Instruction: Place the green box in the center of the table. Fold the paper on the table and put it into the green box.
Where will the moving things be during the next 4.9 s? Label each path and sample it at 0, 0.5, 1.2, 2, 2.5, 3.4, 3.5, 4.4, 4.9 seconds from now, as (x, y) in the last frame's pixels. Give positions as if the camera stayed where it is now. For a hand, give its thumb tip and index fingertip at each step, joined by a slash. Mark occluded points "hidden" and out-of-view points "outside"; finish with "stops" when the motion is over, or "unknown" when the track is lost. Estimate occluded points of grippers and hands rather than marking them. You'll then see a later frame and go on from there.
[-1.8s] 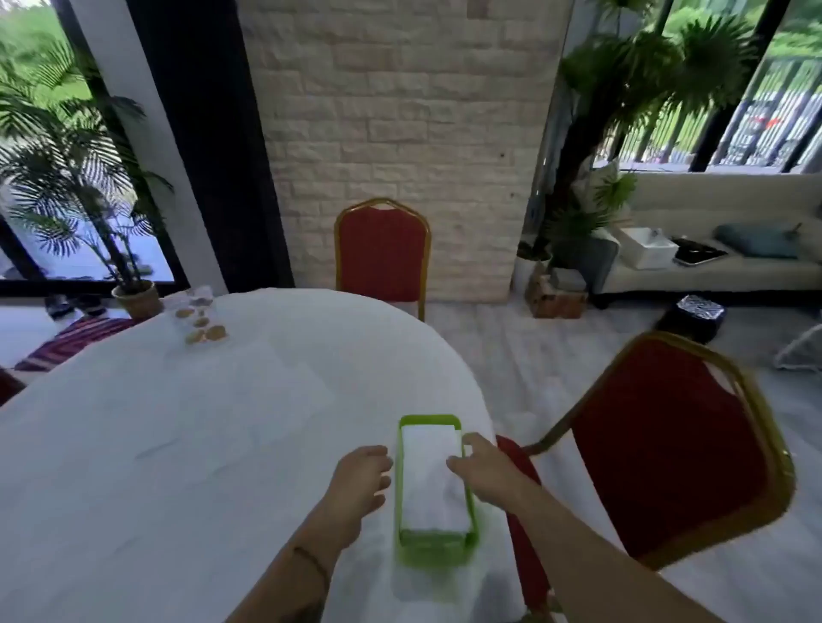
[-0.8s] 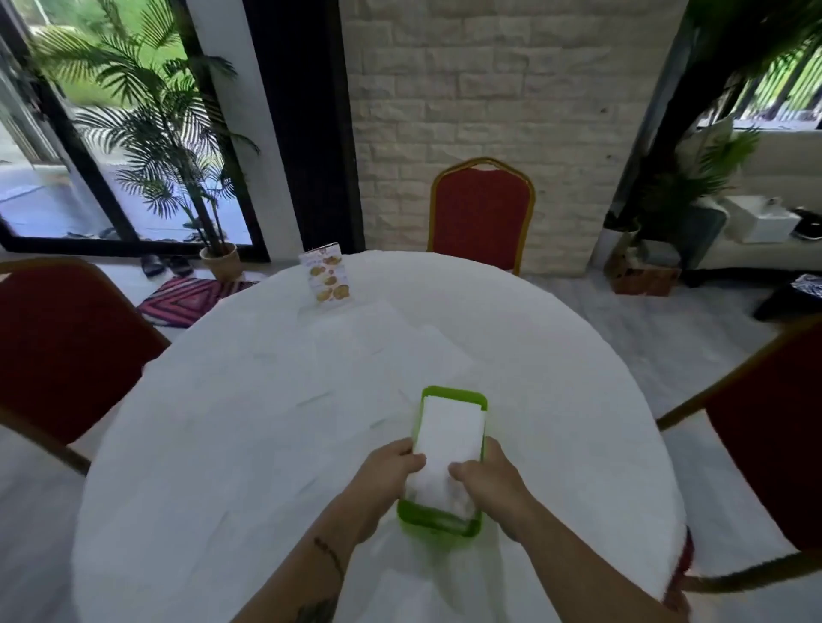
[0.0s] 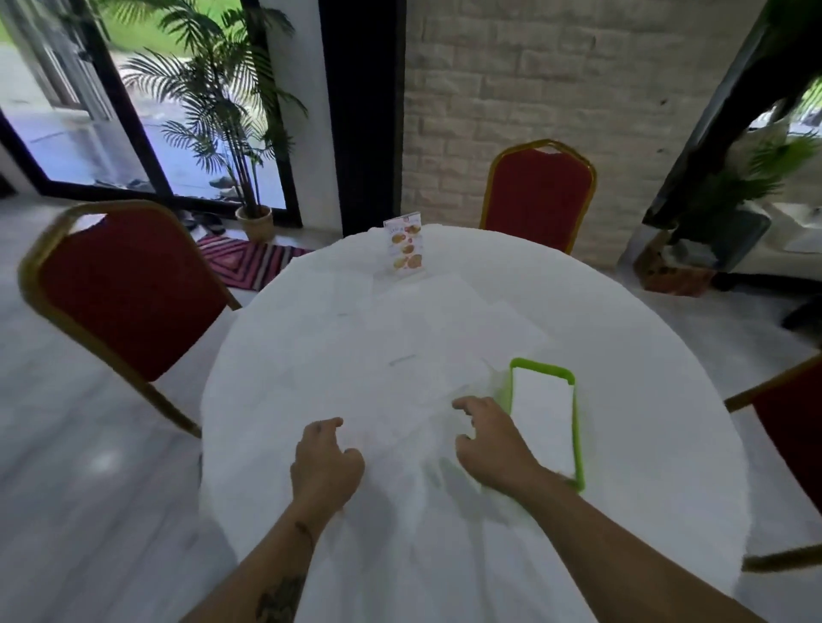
white paper napkin: (302, 473) (337, 486) (407, 501) (421, 527) (429, 560) (388, 574) (402, 573) (542, 412) (537, 414)
left hand: (349, 448)/(337, 419) (362, 522)/(353, 473) (397, 552)/(422, 512) (422, 579)/(434, 533) (379, 566)/(398, 549) (351, 580)/(379, 536) (352, 563)/(376, 521) (519, 452)/(517, 418) (496, 443)/(505, 421)
right hand: (462, 438)/(453, 404) (436, 490)/(433, 457) (429, 507)/(449, 476) (462, 530)/(473, 506) (464, 537)/(450, 516) (407, 553)/(403, 553) (415, 545)/(414, 543) (573, 413)/(579, 387) (555, 450)/(541, 425)

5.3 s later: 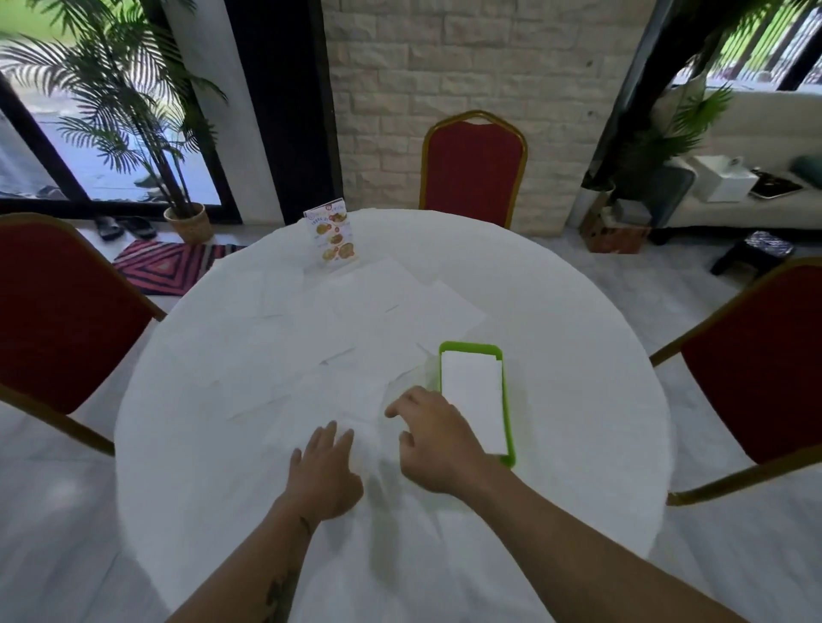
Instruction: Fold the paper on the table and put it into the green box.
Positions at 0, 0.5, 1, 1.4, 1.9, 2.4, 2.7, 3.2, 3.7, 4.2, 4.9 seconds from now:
white paper napkin: (327, 414) (326, 476) (347, 516) (325, 523) (329, 522) (332, 517) (321, 521) (335, 511) (438, 393) (471, 398) (471, 399)
left hand: (353, 471)/(346, 425) (313, 568)/(340, 513) (295, 578)/(322, 552) (245, 556)/(267, 529) (279, 582)/(317, 542) (287, 583)/(314, 531) (286, 580)/(315, 534) (286, 557)/(309, 516) (390, 446)/(400, 404) (455, 459)/(456, 408) (459, 461)/(460, 414)
right hand: (405, 431)/(386, 406) (394, 533)/(399, 490) (378, 541)/(375, 522) (297, 609)/(322, 543) (340, 537)/(366, 515) (352, 534)/(373, 491) (330, 531)/(334, 525) (345, 513)/(346, 515) (459, 406)/(453, 409) (494, 402)/(491, 379) (490, 411)/(498, 367)

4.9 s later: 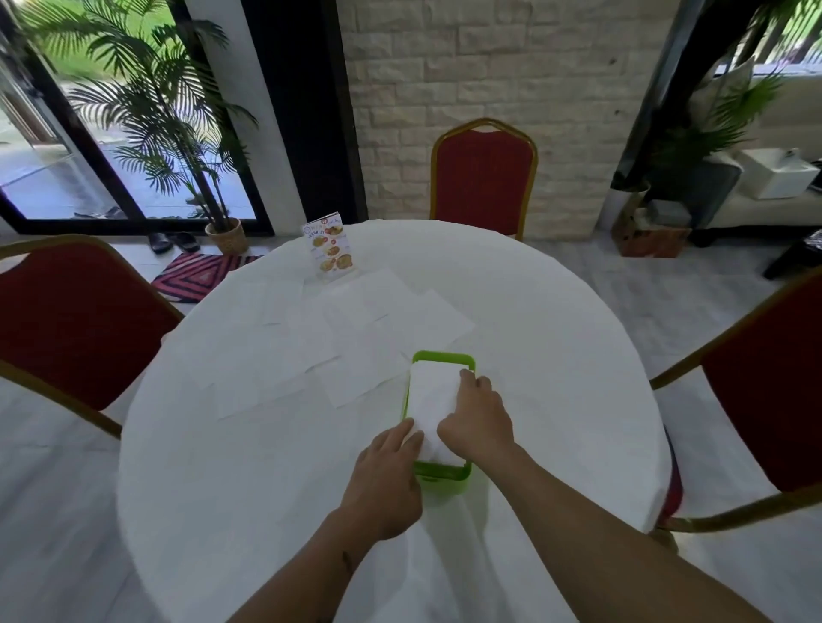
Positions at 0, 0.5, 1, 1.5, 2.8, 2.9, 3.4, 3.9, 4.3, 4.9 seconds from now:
white paper napkin: (302, 343) (302, 343) (302, 343) (302, 343) (299, 405) (297, 407) (260, 439) (255, 443) (255, 441) (402, 390)
white paper napkin: (259, 375) (259, 375) (259, 377) (256, 414) (263, 465) (261, 467) (247, 475) stops
left hand: (412, 470)/(419, 423) (359, 433)/(378, 412) (244, 426)/(244, 390) (253, 463)/(271, 420) (231, 494)/(265, 442) (226, 494)/(264, 447) (192, 480)/(224, 457) (200, 490)/(230, 454) (195, 488)/(224, 451) (300, 417)/(326, 400)
right hand: (448, 422)/(463, 377) (406, 414)/(404, 391) (305, 429)/(306, 409) (314, 463)/(327, 435) (308, 428)/(339, 405) (302, 423)/(330, 400) (269, 426)/(270, 401) (265, 458)/(273, 446) (258, 448)/(256, 440) (409, 408)/(400, 405)

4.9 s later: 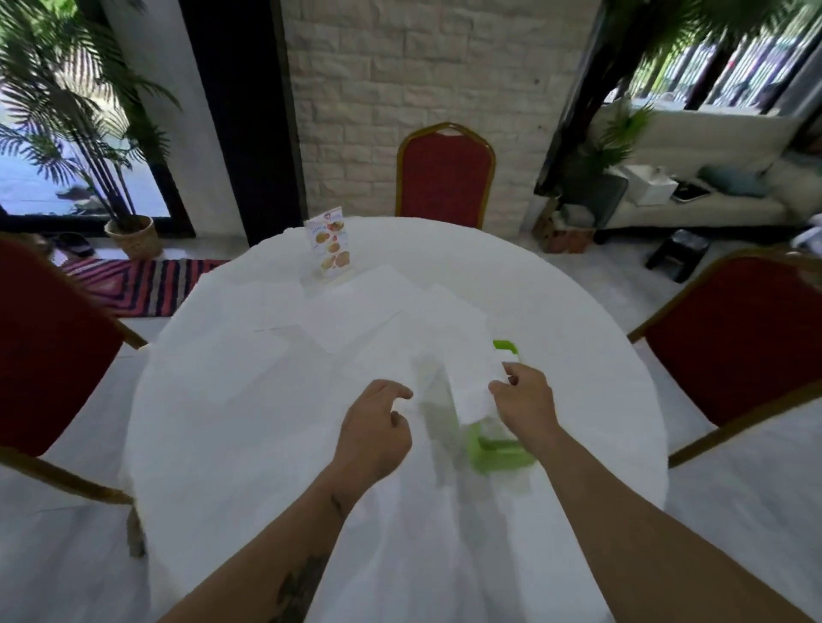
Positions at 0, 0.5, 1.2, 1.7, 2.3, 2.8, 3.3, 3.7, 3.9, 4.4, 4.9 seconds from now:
white paper napkin: (473, 376) (507, 384) (501, 385) (503, 392) (503, 392) (503, 392) (503, 392) (503, 392) (503, 392) (503, 392) hidden
white paper napkin: (288, 493) (288, 493) (288, 493) (299, 486) (311, 478) (340, 475) (331, 490) (337, 495) (335, 496) (385, 409) (495, 391)
left hand: (390, 414)/(412, 393) (483, 426)/(484, 387) (489, 433)/(491, 394) (364, 445)/(380, 413) (298, 524)/(296, 470) (295, 520)/(309, 472) (252, 521)/(266, 486) (282, 554)/(307, 493) (281, 556)/(307, 495) (344, 460)/(349, 426) (463, 421)/(461, 394)
right hand: (500, 389)/(490, 388) (535, 400)/(533, 380) (509, 421)/(507, 390) (460, 408)/(439, 380) (374, 491)/(376, 461) (361, 488)/(365, 483) (330, 519)/(332, 485) (348, 492)/(358, 470) (346, 496)/(339, 497) (404, 411)/(401, 407) (531, 404)/(530, 369)

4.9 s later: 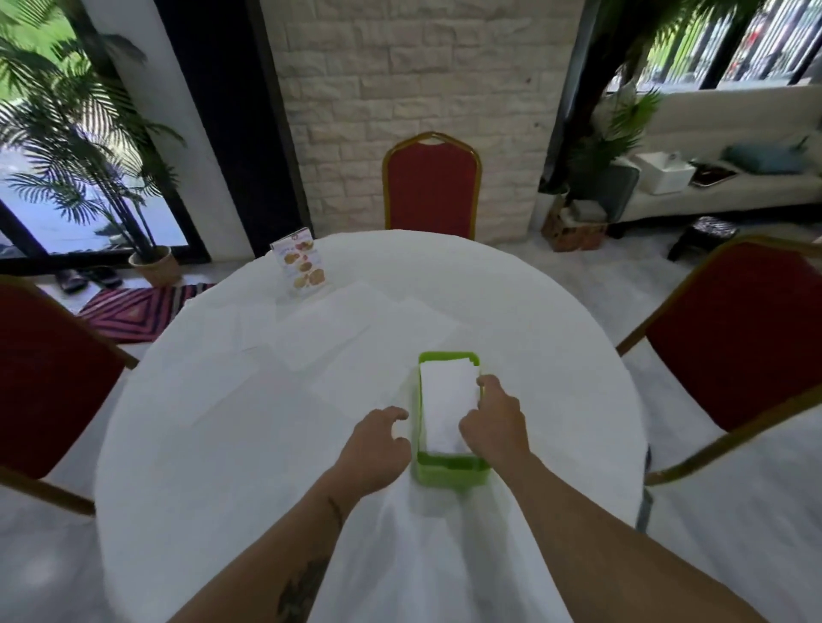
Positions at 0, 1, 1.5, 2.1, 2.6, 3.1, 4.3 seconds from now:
white paper napkin: (362, 375) (362, 375) (348, 394) (323, 471) (304, 487) (302, 488) (453, 402)
left hand: (400, 439)/(404, 410) (356, 408)/(365, 388) (328, 446)/(345, 415) (264, 537)/(298, 510) (224, 508)/(243, 497) (239, 550)/(272, 493) (405, 462)/(410, 413)
right hand: (474, 419)/(478, 382) (399, 399)/(387, 375) (365, 429)/(362, 406) (355, 491)/(380, 467) (307, 510)/(296, 496) (305, 510)/(312, 494) (481, 415)/(479, 410)

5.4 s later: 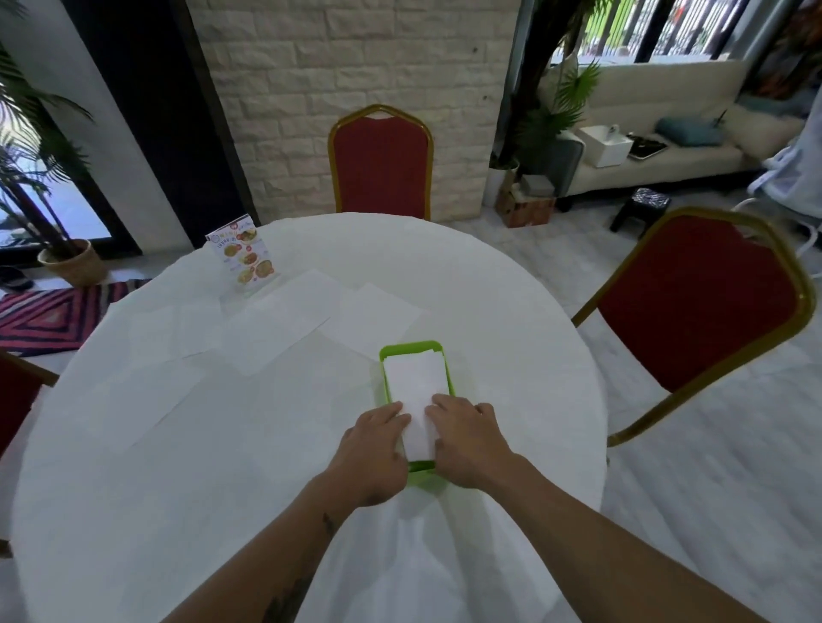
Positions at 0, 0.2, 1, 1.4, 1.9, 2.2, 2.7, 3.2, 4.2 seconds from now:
white paper napkin: (416, 398) (418, 397) (419, 417) (419, 417) (419, 417) (419, 417) (419, 417) hidden hidden
white paper napkin: (370, 321) (370, 321) (375, 318) (369, 319) (369, 332) (361, 338) (370, 300) (420, 393) (422, 392)
left hand: (401, 452)/(405, 408) (394, 431)/(404, 408) (355, 370)/(350, 338) (355, 369)/(352, 337) (349, 367)/(339, 332) (349, 369)/(351, 341) (338, 343)/(331, 325) (363, 383)/(368, 361) (402, 431)/(408, 407)
right hand: (433, 449)/(428, 422) (435, 431)/(426, 405) (422, 318)/(427, 301) (395, 307)/(390, 300) (384, 326)/(388, 320) (366, 324)/(372, 328) (376, 292)/(376, 297) (444, 380)/(439, 383) (430, 423)/(418, 388)

